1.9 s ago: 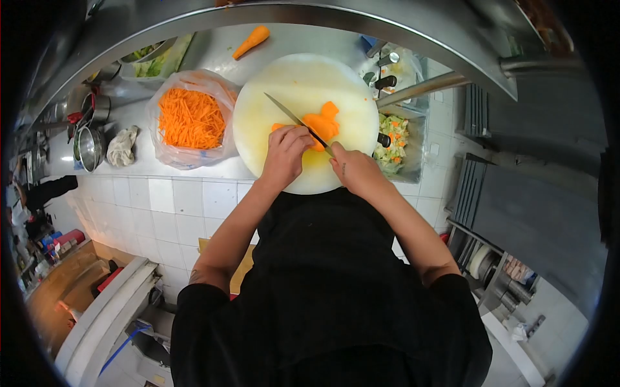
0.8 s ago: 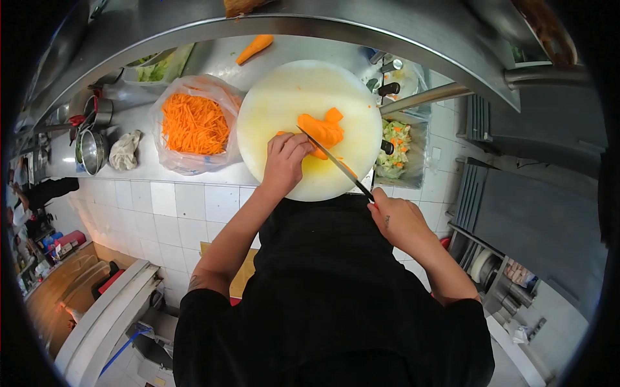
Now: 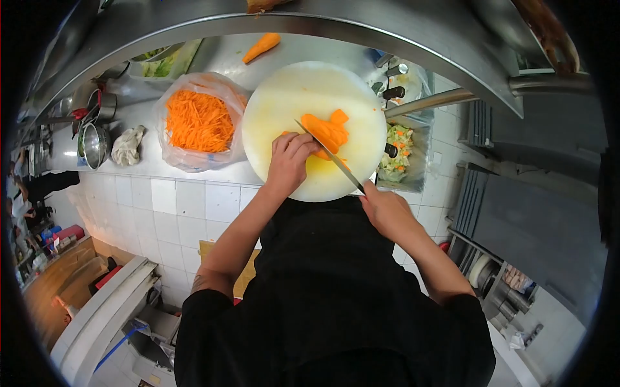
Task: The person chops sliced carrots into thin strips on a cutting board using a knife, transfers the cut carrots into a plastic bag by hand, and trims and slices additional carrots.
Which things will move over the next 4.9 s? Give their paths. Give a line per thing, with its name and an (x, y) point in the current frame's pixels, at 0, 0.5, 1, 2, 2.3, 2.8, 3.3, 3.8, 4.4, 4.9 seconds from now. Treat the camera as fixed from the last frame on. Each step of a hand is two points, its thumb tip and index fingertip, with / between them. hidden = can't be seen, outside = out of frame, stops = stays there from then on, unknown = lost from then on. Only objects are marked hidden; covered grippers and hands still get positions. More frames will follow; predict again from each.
red-handled chef's knife: (341, 166) (347, 173) (341, 165) (315, 149) (338, 164) (316, 149) (315, 148) (311, 149) (310, 157) (314, 160)
flat-cut carrot piece: (305, 146) (305, 146) (304, 147) (302, 146) (302, 146) (302, 145) (294, 145) (291, 83) stops
left hand: (306, 152)/(313, 148) (307, 153)/(313, 148) (303, 152)/(311, 146) (301, 153)/(309, 147) (300, 153)/(308, 148) (299, 151)/(302, 141) (290, 153)/(285, 139) (280, 87)/(281, 71) (284, 166)/(287, 159) (304, 167)/(305, 152)
right hand: (362, 198)/(369, 192) (370, 205)/(377, 198) (364, 198)/(371, 191) (334, 177)/(343, 171) (360, 195)/(368, 189) (337, 175)/(343, 169) (335, 175)/(340, 170) (333, 179)/(339, 171) (336, 182)/(340, 174) (335, 185)/(340, 180)

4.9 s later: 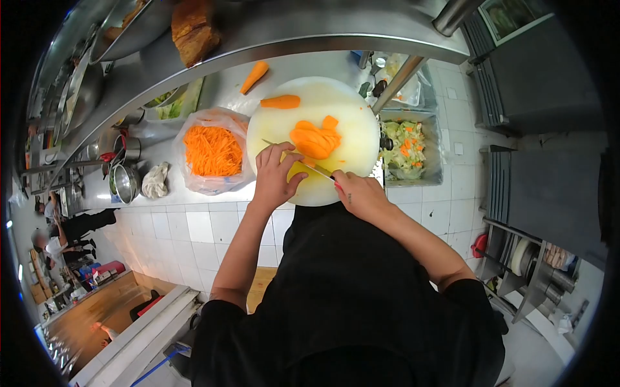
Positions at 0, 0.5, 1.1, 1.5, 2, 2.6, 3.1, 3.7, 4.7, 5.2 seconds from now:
red-handled chef's knife: (312, 166) (308, 172) (349, 108) (349, 113) stops
pile of cut carrot: (315, 140) (315, 140) (315, 140) (315, 140) (318, 143) (318, 145) (320, 144) (319, 146) (322, 146) (321, 153)
thin carrot slice: (308, 162) (303, 172) (308, 149) (343, 166) (357, 159) (355, 154) (355, 155) (363, 148) (350, 149) (329, 152)
left hand: (304, 174)/(301, 160) (302, 178)/(297, 170) (300, 149)/(302, 142) (327, 165)/(319, 147) (328, 158)/(314, 119) (330, 159)/(319, 126) (329, 156)/(322, 128) (324, 152)/(321, 134) (330, 151)/(325, 134) (330, 158)/(329, 139)
right hand: (336, 186)/(340, 181) (338, 191)/(336, 182) (359, 139)/(364, 122) (342, 167)/(344, 159) (364, 162)/(363, 153) (360, 157)/(359, 147) (361, 158)/(360, 150) (368, 151)/(368, 141) (356, 148)/(357, 143) (336, 147)/(336, 140)

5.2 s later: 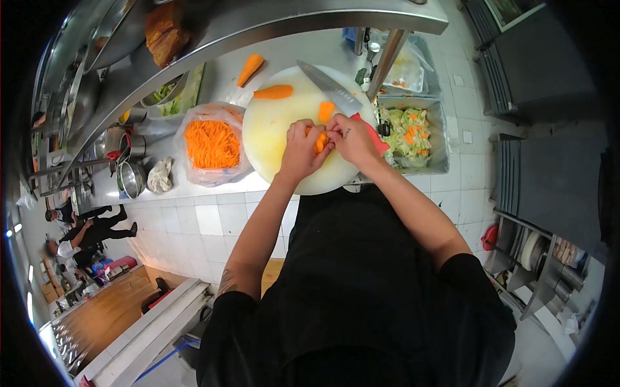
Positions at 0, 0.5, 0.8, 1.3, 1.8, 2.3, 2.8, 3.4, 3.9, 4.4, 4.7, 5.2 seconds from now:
red-handled chef's knife: (342, 99) (342, 99) (342, 99) (342, 99) (342, 99) (344, 100) (347, 99) (342, 111) (348, 131) (345, 137) (337, 146) (339, 148)
pile of cut carrot: (315, 141) (308, 142) (307, 141) (308, 140) (305, 141) (303, 141) (306, 144) (306, 145) (303, 146) (299, 151) stops
small carrot slice: (326, 110) (325, 112) (322, 117) (325, 116) (315, 128) hidden hidden hidden hidden hidden hidden hidden
left hand: (325, 146)/(323, 127) (317, 143)/(313, 130) (317, 143)/(311, 122) (317, 143)/(313, 129) (313, 145)/(309, 124) (312, 144)/(307, 126) (315, 145)/(312, 127) (312, 147)/(311, 130) (312, 150)/(308, 128) (290, 161)/(298, 149) (297, 160)/(306, 146) (300, 160)/(308, 147)
right hand: (331, 134)/(330, 127) (330, 102)/(324, 100) (333, 112)/(331, 109) (333, 117)/(330, 115) (321, 125)/(320, 118) (355, 131)/(356, 121) (361, 147)/(363, 127) (359, 143)/(359, 123) (364, 159)/(369, 153) (367, 158)/(373, 152) (359, 164)/(364, 158) (369, 167)/(367, 162)

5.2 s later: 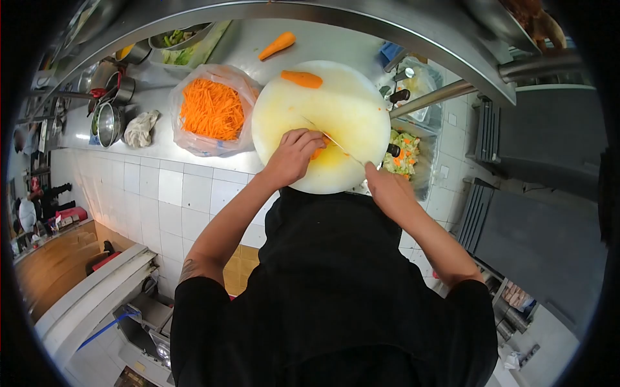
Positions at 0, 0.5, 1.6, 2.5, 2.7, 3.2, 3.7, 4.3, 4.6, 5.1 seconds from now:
red-handled chef's knife: (349, 155) (339, 149) (332, 147) (333, 152) (330, 150) (324, 146) (327, 152) (318, 143) (320, 147) (319, 149)
left hand: (308, 155)/(322, 145) (309, 155)/(322, 145) (307, 155)/(320, 145) (304, 155)/(318, 146) (305, 156)/(317, 147) (298, 155)/(312, 147) (299, 156)/(313, 146) (299, 154)/(310, 147) stops
right hand: (375, 182)/(375, 176) (367, 179)/(367, 174) (353, 174)/(355, 169) (354, 180)/(357, 177) (348, 175)/(352, 172) (341, 173)/(348, 170) (347, 179)/(351, 176) (334, 171)/(341, 168) (336, 175)/(344, 171) (341, 178)/(345, 176)

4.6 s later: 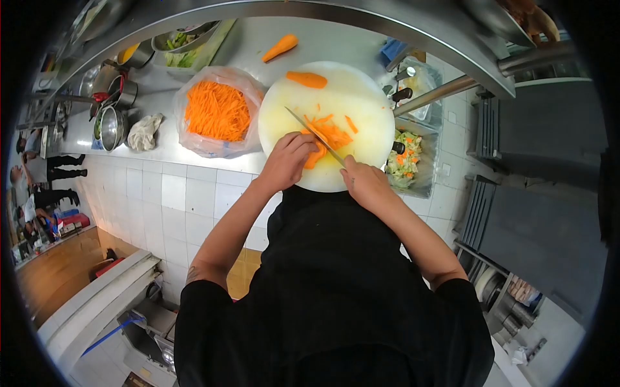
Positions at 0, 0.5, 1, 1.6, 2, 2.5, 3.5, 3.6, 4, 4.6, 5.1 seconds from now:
red-handled chef's knife: (326, 146) (326, 148) (323, 148) (317, 145) (323, 153) (319, 151) (316, 152) (314, 151) (314, 154) (309, 152) (307, 151)
left hand: (305, 157)/(316, 149) (304, 158)/(316, 149) (305, 158)/(315, 149) (302, 157)/(311, 149) (301, 159)/(309, 151) (302, 159)/(308, 151) (299, 162)/(305, 155) (300, 163)/(306, 156) (300, 162)/(304, 155) (300, 162)/(302, 155) (298, 161)/(299, 155)
right hand: (343, 172)/(351, 169) (349, 176)/(352, 173) (343, 175)/(349, 171) (335, 171)/(340, 168) (345, 180)/(347, 177) (340, 177)/(343, 173) (340, 176)/(340, 172) (340, 177)/(340, 173) (337, 177)/(338, 173) (334, 177)/(337, 173) (331, 176)/(335, 172)

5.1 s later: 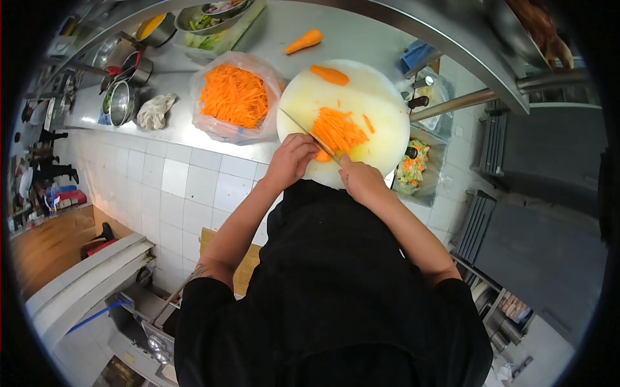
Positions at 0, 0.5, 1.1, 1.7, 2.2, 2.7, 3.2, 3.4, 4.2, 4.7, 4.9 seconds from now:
red-handled chef's knife: (323, 146) (322, 147) (322, 151) (317, 150) (316, 154) (315, 155) (350, 143) (351, 149) (448, 201) (405, 202) (396, 200)
pile of cut carrot: (337, 132) (337, 132) (334, 133) (334, 134) (333, 134) (333, 134) (343, 130) (350, 129) (347, 129) (340, 113) (286, 76)
left hand: (313, 155)/(316, 149) (310, 154)/(313, 150) (307, 157)/(312, 154) (305, 158)/(309, 156) (304, 162)/(307, 161) (304, 163)/(306, 160) (317, 160)/(323, 149) (348, 182)/(356, 152) (353, 157)/(374, 136) (360, 120)/(353, 112) (303, 71)/(299, 72)
right hand: (345, 173)/(349, 169) (344, 172)/(348, 168) (343, 177)/(348, 173) (338, 176)/(344, 171) (337, 178)/(343, 174) (333, 178)/(340, 172) (373, 176)/(377, 166) (373, 182)/(374, 172) (457, 237)/(461, 225) (399, 241)/(406, 231) (388, 243)/(395, 234)

